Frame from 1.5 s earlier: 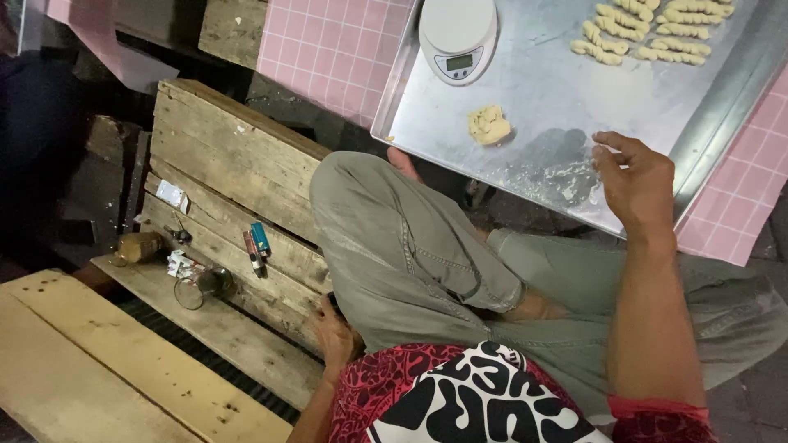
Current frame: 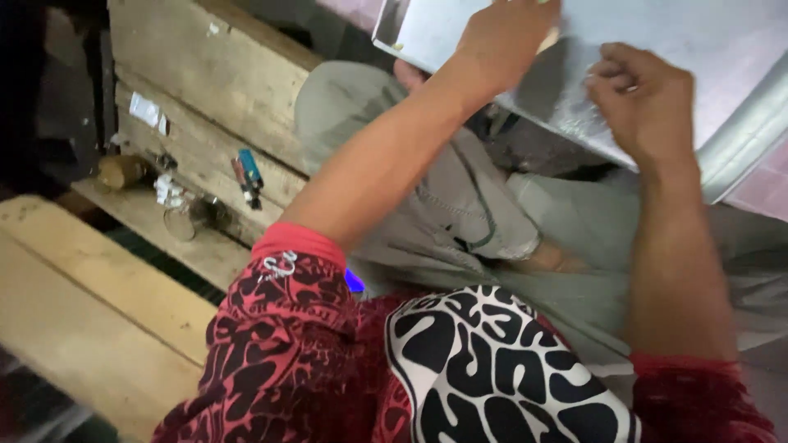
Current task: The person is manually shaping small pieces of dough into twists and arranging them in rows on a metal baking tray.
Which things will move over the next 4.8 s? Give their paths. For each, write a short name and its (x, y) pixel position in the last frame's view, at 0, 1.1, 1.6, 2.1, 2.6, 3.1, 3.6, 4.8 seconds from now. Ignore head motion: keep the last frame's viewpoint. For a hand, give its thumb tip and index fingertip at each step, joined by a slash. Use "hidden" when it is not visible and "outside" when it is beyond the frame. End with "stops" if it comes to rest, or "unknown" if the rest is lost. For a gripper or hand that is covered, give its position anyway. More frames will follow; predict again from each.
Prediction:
large lump of dough: (548, 38) (552, 34) (541, 30) (531, 26) (521, 21) stops
small piece of dough: hidden (600, 39) (608, 28) (602, 16) outside outside outside outside
left hand: (534, 36)/(544, 16) (553, 50)/(544, 26) (600, 35)/(615, 7) (605, 24)/(606, 15) outside outside outside outside
right hand: (594, 86)/(601, 52) (605, 40)/(609, 29) (598, 48)/(616, 25) (598, 39)/(619, 25) (587, 47)/(591, 32) (558, 35)/(561, 4) (662, 9)/outside outside

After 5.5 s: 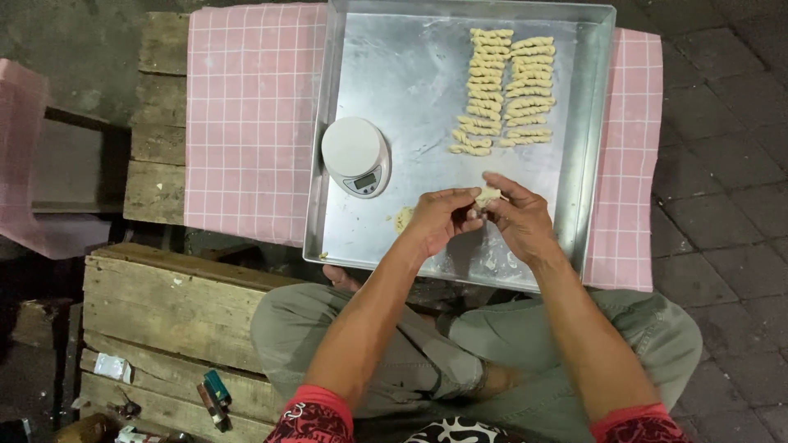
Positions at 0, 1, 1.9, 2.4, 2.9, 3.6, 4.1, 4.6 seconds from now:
small piece of dough: (488, 196) (484, 203) (485, 175) (492, 179) (488, 171) (492, 179) (498, 185) (500, 184)
left hand: (476, 194)/(478, 192) (461, 190)/(468, 187) (480, 176)/(475, 167) (493, 174)/(494, 181) (483, 175)/(477, 168) (489, 181)/(486, 172) (492, 178)/(495, 186) (491, 177)/(492, 178)
right hand: (486, 201)/(487, 180) (486, 203)/(487, 194) (488, 191)/(492, 177) (491, 187)/(501, 180) (495, 178)/(496, 170) (495, 190)/(500, 172) stops

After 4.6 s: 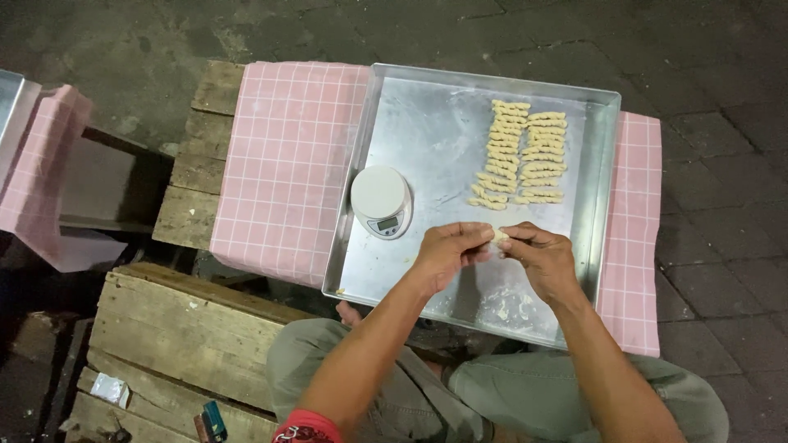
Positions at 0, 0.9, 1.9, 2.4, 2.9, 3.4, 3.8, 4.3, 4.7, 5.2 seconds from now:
small piece of dough: (499, 237) (496, 238) (495, 235) (499, 240) (495, 241) (511, 236) (511, 226) (510, 228) (511, 233) (515, 235)
left hand: (491, 230)/(492, 232) (489, 229)/(496, 237) (491, 240)/(486, 229) (491, 231)/(502, 247) (492, 234)/(485, 239) (470, 217)/(470, 213) (463, 233)/(460, 228) (458, 236)/(452, 228) (445, 276)/(438, 257) (452, 271)/(438, 254)
right hand: (499, 244)/(503, 227) (495, 248)/(501, 229) (497, 245)/(500, 230) (495, 248)/(503, 232) (488, 250)/(493, 227) (501, 238)/(505, 232) (510, 231)/(510, 217) (510, 229)/(506, 213) (514, 223)/(508, 215) (518, 222)/(516, 221)

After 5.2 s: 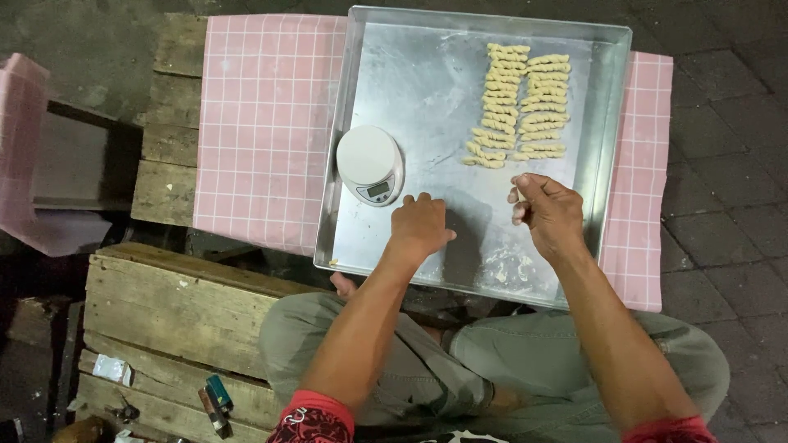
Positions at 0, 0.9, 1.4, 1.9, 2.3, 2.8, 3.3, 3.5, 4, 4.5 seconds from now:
small piece of dough: (517, 192) (516, 194) (515, 194) (513, 195) (516, 194) (513, 188) (505, 195) (507, 188) (504, 193) (496, 202)
right hand: (521, 178)/(518, 177) (517, 184)/(517, 182) (520, 179)/(514, 187) (512, 185)/(511, 186) (514, 183)/(507, 189) (505, 190)/(504, 188) (507, 189)/(503, 196) (508, 184)/(504, 175) (504, 190)/(497, 180) (489, 202)/(486, 189)

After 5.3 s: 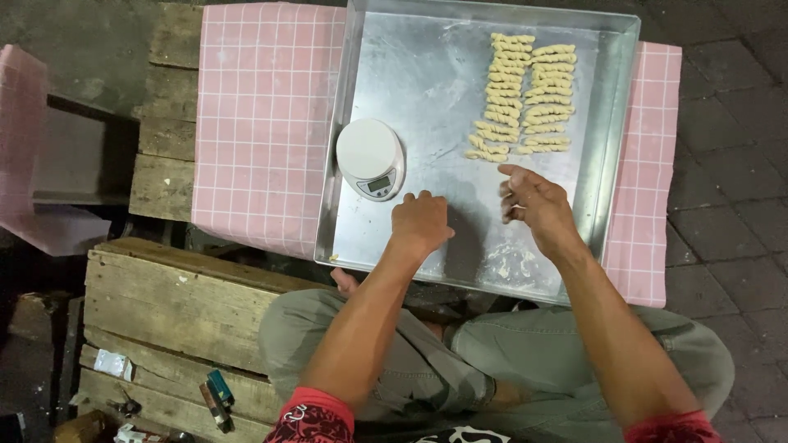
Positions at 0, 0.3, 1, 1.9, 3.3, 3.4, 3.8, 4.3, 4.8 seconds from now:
large lump of dough: hidden hidden hidden hidden (422, 175) (425, 172) (430, 196) (458, 187) (478, 196)
small piece of dough: (511, 188) (516, 188) (511, 186) (537, 185) hidden hidden (541, 208) (556, 211) (559, 210)
left hand: (446, 230)/(435, 217) (432, 231)/(430, 221) (438, 232)/(434, 221) (441, 224)/(435, 208) (435, 194)/(424, 192) (444, 184)/(431, 172) (432, 194)/(430, 179) (457, 187)/(453, 165) (485, 194)/(484, 174)
right hand: (512, 175)/(502, 172) (520, 172)/(512, 189) (503, 192)/(504, 172) (538, 167)/(529, 169) (518, 225)/(510, 239) (513, 207)/(510, 190) (549, 203)/(544, 191) (572, 203)/(551, 196) (549, 213)/(558, 201)

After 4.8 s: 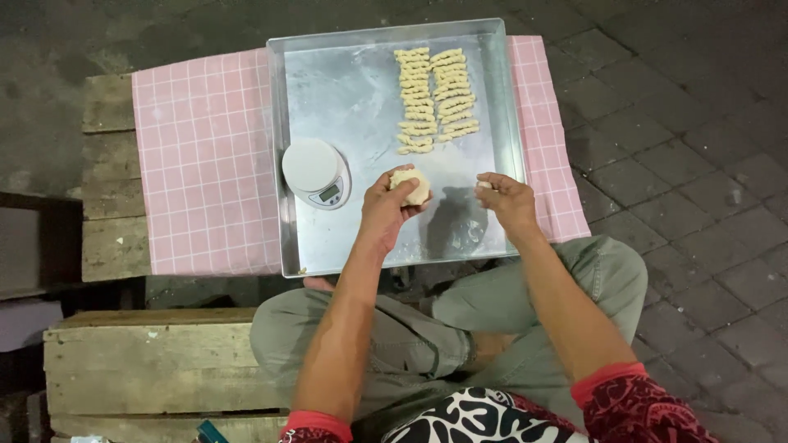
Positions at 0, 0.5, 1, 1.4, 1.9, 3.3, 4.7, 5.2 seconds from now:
large lump of dough: (410, 186) (418, 190) (447, 204) (447, 207) (410, 201) hidden (367, 218) hidden
small piece of dough: hidden hidden hidden hidden (454, 193) (408, 197) (433, 207) (438, 210)
left hand: (414, 180)/(410, 167) (427, 192)/(418, 172) (453, 218)/(450, 192) (453, 212)/(450, 193) (413, 199)/(406, 186) (402, 197)/(401, 196) (426, 209)/(423, 201) (394, 200)/(390, 195)
right hand: (475, 188)/(480, 178) (480, 196)/(476, 176) (461, 212)/(462, 192) (458, 204)/(460, 196) (457, 193)/(458, 182) (424, 217)/(429, 203) (430, 210)/(428, 196) (441, 208)/(438, 197)

